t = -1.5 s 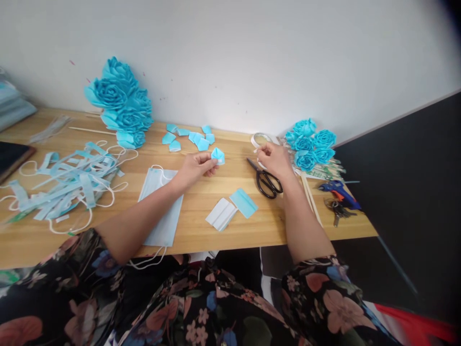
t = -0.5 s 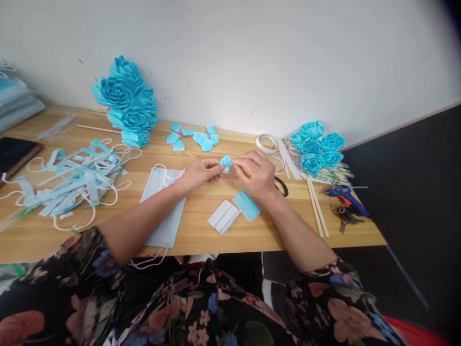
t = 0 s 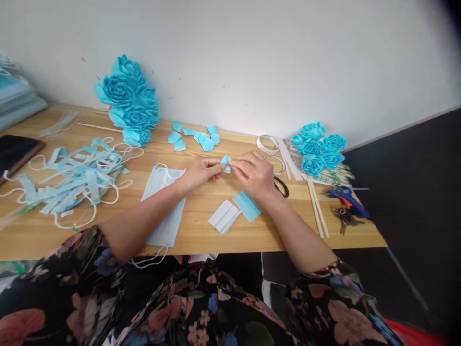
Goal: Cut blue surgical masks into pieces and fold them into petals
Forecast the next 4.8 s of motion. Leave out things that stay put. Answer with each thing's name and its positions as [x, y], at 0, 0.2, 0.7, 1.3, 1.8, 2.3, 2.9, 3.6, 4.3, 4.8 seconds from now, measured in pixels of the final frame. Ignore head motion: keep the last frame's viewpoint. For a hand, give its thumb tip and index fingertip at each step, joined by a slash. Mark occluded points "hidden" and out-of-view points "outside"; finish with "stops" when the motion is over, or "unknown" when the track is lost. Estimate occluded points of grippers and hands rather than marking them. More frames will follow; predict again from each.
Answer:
folded blue mask petal: [226, 163] [226, 165] [227, 162] [230, 166] [230, 166] [229, 164] [223, 172] [230, 168] [232, 173] [231, 163]
right hand: [235, 165]/[227, 165] [234, 167]/[225, 165] [241, 158]/[234, 149] [232, 166]/[228, 152] [234, 162]/[231, 150] [230, 169]/[225, 153] [226, 173]/[221, 156] [229, 167]/[228, 152] [232, 164]/[229, 152] [233, 164]/[229, 148]

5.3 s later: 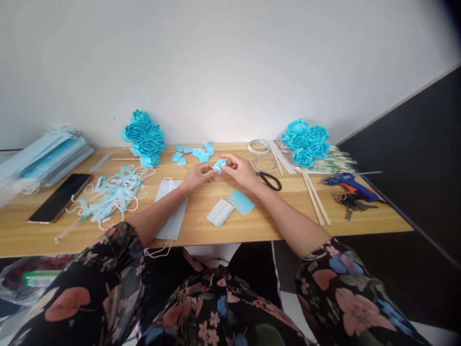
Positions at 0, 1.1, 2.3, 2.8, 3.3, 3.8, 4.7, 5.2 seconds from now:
folded blue mask petal: [220, 166] [229, 155] [192, 156] stops
blue rectangular mask piece with white back: [241, 202] [241, 202] hidden [241, 202] [222, 165] [207, 166] [201, 162] [204, 154]
left hand: [221, 169]/[215, 173] [167, 157]/[174, 169] [207, 197]/[205, 204] [225, 195]/[223, 203] [205, 162]/[207, 169] [209, 171]/[208, 162] [200, 161]/[199, 171] [197, 156]/[209, 166]
right hand: [223, 167]/[219, 157] [226, 156]/[225, 154] [220, 205]/[218, 204] [242, 191]/[246, 188] [222, 163]/[223, 160] [207, 165]/[207, 156] [209, 157]/[209, 166] [215, 155]/[215, 155]

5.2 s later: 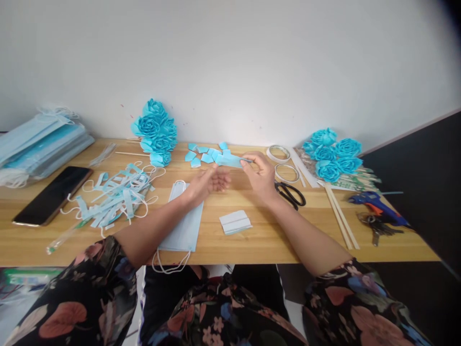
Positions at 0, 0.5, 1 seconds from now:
blue rectangular mask piece with white back: [230, 161] [220, 166] [220, 167]
left hand: [220, 162]/[230, 173] [219, 168]/[225, 165] [220, 164]/[228, 171]
right hand: [241, 162]/[239, 162] [228, 175]/[226, 174] [231, 172]/[230, 173]

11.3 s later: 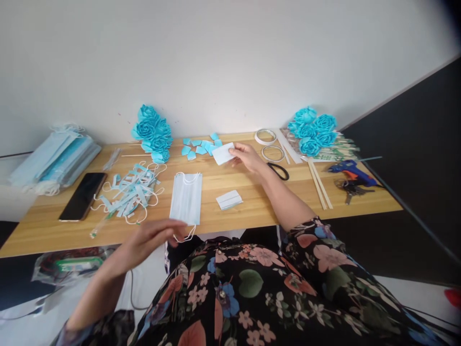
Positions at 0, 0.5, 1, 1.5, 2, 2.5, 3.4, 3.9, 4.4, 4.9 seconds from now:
blue rectangular mask piece with white back: [224, 154] [223, 155] [214, 155] [214, 155] [217, 155] [218, 157] [205, 147] [211, 149] [211, 151] [213, 152]
left hand: [176, 230]/[188, 226] [222, 153]/[223, 157] [213, 151]/[215, 152] [215, 153]/[216, 153] [215, 151]/[217, 152] [220, 161]/[218, 152] [206, 148]/[205, 155] [214, 151]/[213, 157] [212, 151]/[214, 155] [217, 155]/[218, 159]
right hand: [227, 150]/[228, 151] [226, 151]/[226, 153] [228, 150]/[226, 145] [224, 158]/[221, 156] [225, 155]/[226, 157] [224, 157]/[221, 144] [226, 153]/[223, 140] [222, 157]/[215, 156] [220, 159]/[216, 156] [221, 159]/[220, 160]

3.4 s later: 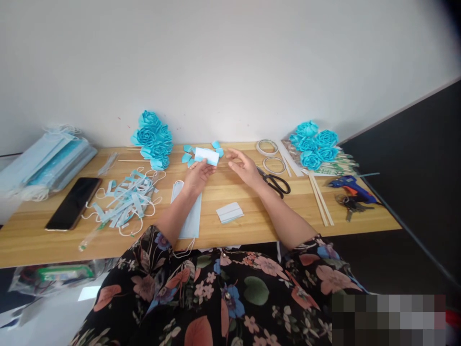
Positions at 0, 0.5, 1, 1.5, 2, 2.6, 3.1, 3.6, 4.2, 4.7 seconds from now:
blue rectangular mask piece with white back: [207, 157] [213, 159] [213, 161] [215, 162] [217, 165] [218, 166] [223, 165] [225, 170] [221, 174] [221, 174]
left hand: [208, 158]/[206, 164] [216, 162]/[215, 167] [214, 161]/[215, 165] [219, 165]/[220, 170] [224, 169]/[227, 174] [226, 170]/[227, 174] [221, 167]/[218, 174] stops
right hand: [228, 164]/[225, 150] [224, 168]/[217, 166] [222, 170]/[218, 166] [223, 170]/[222, 171] [225, 166]/[226, 167] [225, 166]/[226, 165] [222, 172]/[219, 158] [226, 166]/[227, 166] [229, 170]/[225, 170] [228, 171]/[224, 172]

